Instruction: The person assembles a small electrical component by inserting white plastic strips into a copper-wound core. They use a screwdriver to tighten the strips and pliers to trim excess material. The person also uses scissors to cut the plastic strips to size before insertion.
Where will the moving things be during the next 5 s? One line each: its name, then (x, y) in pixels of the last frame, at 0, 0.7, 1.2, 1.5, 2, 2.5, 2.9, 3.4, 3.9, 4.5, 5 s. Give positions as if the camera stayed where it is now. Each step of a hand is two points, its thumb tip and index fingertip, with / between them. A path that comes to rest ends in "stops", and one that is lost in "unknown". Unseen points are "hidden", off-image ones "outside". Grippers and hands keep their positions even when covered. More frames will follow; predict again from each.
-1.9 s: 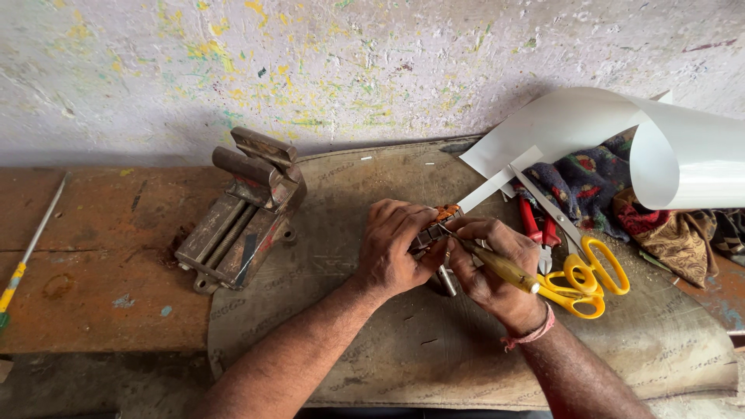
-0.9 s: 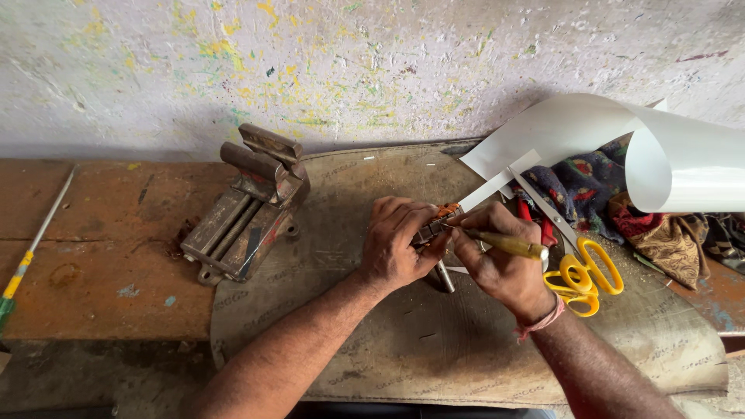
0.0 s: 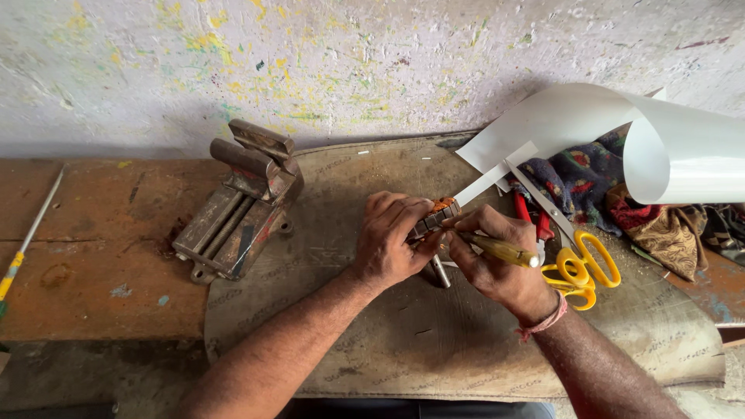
small olive-yellow screwdriver: (492, 247) (485, 238) (500, 221) stops
left hand: (439, 235)/(429, 206) (440, 234)/(428, 208) (425, 228)/(429, 204) stops
right hand: (448, 237)/(460, 231) (446, 230)/(454, 222) (505, 245)/(516, 227) (439, 239)/(449, 231) (440, 235)/(447, 230) (441, 234)/(446, 232) (442, 232)/(447, 232) (440, 233)/(449, 226) (433, 235)/(446, 202) stops

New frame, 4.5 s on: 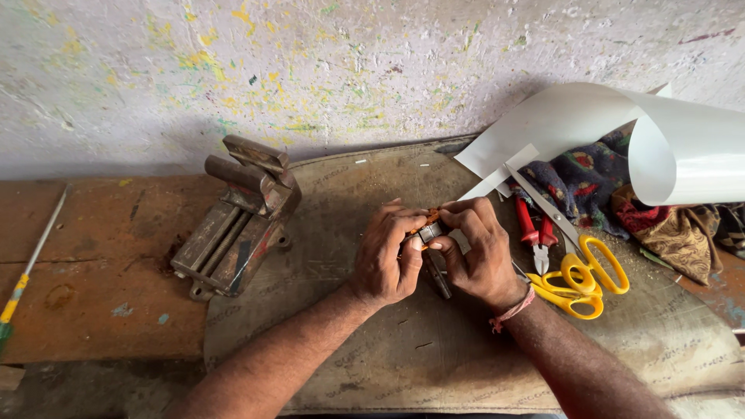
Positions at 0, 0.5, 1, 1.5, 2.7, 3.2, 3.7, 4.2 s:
copper-wound stator core with shaft: (427, 232) (427, 230) (426, 228) (427, 229) (421, 233) (412, 211) stops
red-handled pliers: (537, 236) (537, 236) (537, 236) (537, 236) (537, 236) (546, 226) (507, 235) (468, 232)
left hand: (417, 240)/(420, 221) (416, 236)/(419, 220) (420, 241)/(418, 216) (416, 236)/(419, 218) (427, 241)/(421, 217) (414, 205)/(411, 187) (412, 204)/(411, 181) (426, 204)/(419, 181)
right hand: (430, 240)/(446, 215) (430, 243)/(445, 214) (449, 237)/(448, 199) (429, 243)/(436, 201) (534, 258)/(509, 235) (565, 195)/(560, 180) (513, 223)/(510, 199) (482, 245)/(492, 202)

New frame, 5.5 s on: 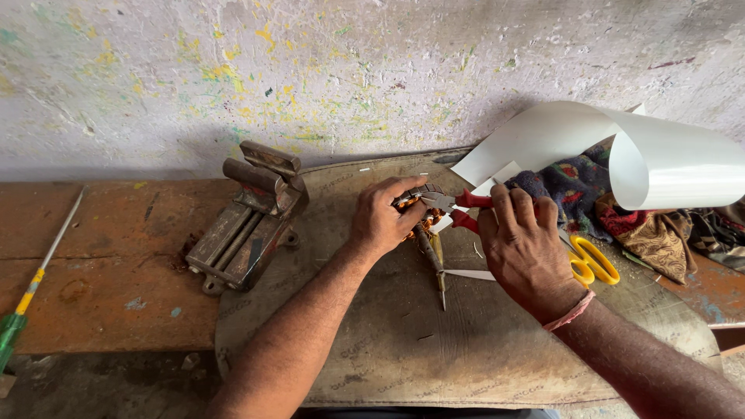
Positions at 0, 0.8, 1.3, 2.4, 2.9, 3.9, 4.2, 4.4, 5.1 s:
copper-wound stator core with shaft: (417, 209) (416, 210) (417, 214) (426, 230) stops
red-handled pliers: (461, 207) (461, 208) (461, 219) (546, 242) stops
yellow-handled scissors: (481, 276) (481, 276) (481, 276) (481, 276) (481, 276) (481, 276) (481, 276) (524, 276) (518, 277)
long white plastic strip: (489, 184) (489, 184) (489, 184) (489, 184) (477, 193) (492, 211) (421, 130) (453, 152) (469, 148)
left hand: (425, 203)/(422, 180) (425, 203)/(424, 180) (429, 209)/(425, 189) (434, 242)/(423, 211) (368, 207)/(367, 198) (458, 174)/(461, 173) (403, 132)/(403, 118) (420, 151)/(423, 138) (443, 159)/(445, 148)
right hand: (490, 232)/(492, 206) (489, 232)/(496, 211) (486, 240)/(496, 231) (555, 269)/(557, 246) (479, 223)/(464, 193) (477, 190)/(479, 162) (554, 272)/(547, 271) (565, 300)/(535, 278) (536, 323)/(517, 278)

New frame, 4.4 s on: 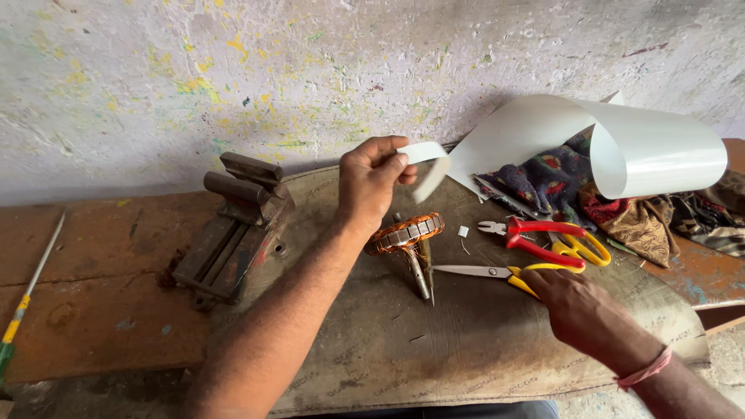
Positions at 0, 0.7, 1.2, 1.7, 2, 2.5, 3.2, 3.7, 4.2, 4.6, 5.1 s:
yellow-handled scissors: (512, 275) (505, 278) (469, 241) (467, 240) (467, 241) (468, 242) (466, 239) (466, 237) (480, 233) (463, 250) (463, 247)
long white plastic strip: (433, 158) (448, 154) (468, 162) (473, 168) (473, 175) (475, 177) (483, 188) (484, 187) (443, 238) stops
small white plastic piece: hidden hidden hidden hidden hidden hidden hidden hidden (438, 184) (444, 194) (447, 198)
left hand: (403, 156)/(405, 143) (426, 163)/(427, 152) (442, 172)/(444, 162) (443, 178)/(444, 170) (444, 180)/(443, 171) (445, 181)/(444, 174) (452, 192)/(450, 189) (450, 197)/(449, 194) (435, 184)/(439, 175) (436, 193)/(427, 141) (439, 198)/(432, 140)
right hand: (555, 294)/(524, 274) (527, 320)/(507, 275) (477, 286)/(469, 236) (468, 295)/(464, 235) (469, 295)/(464, 236) (468, 294)/(464, 240) (465, 295)/(462, 235) (465, 293)/(461, 230) (500, 290)/(475, 232) (475, 307)/(460, 243) (473, 304)/(458, 243)

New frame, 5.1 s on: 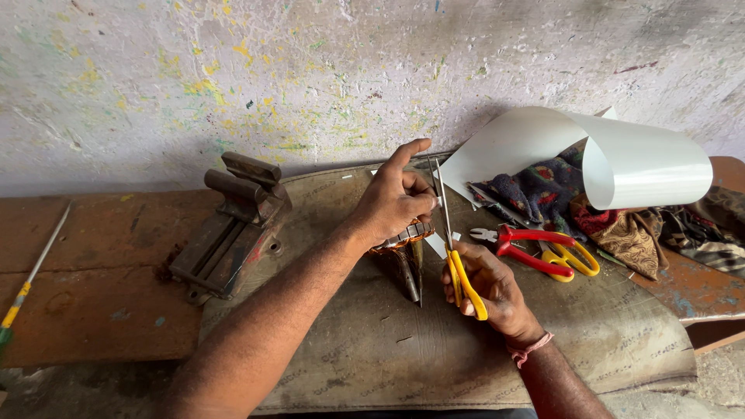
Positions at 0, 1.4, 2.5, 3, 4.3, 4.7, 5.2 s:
yellow-handled scissors: (452, 249) (466, 238) (502, 220) stops
small white plastic piece: (439, 201) (431, 196) hidden hidden (443, 240) (430, 241) (413, 242)
left hand: (431, 200)/(426, 144) (424, 198)/(415, 142) (405, 272)/(405, 265) (404, 245)/(408, 216) (402, 246)/(405, 214) (404, 251)/(404, 216) (408, 252)/(405, 217)
right hand: (461, 307)/(450, 246) (458, 279)/(463, 241) (415, 278)/(413, 269) (427, 258)/(424, 241) (441, 248)/(445, 238) (424, 256)/(423, 247) (413, 256)/(415, 242)

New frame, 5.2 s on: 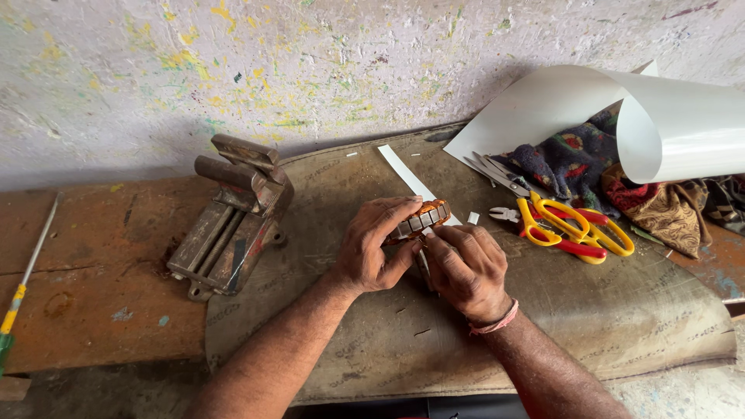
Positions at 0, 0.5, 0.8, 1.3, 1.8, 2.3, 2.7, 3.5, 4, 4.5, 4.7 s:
left hand: (421, 243)/(417, 203) (421, 244)/(417, 203) (422, 244)/(417, 203) (418, 242)/(418, 206) (409, 240)/(416, 206) (408, 232)/(416, 206) stops

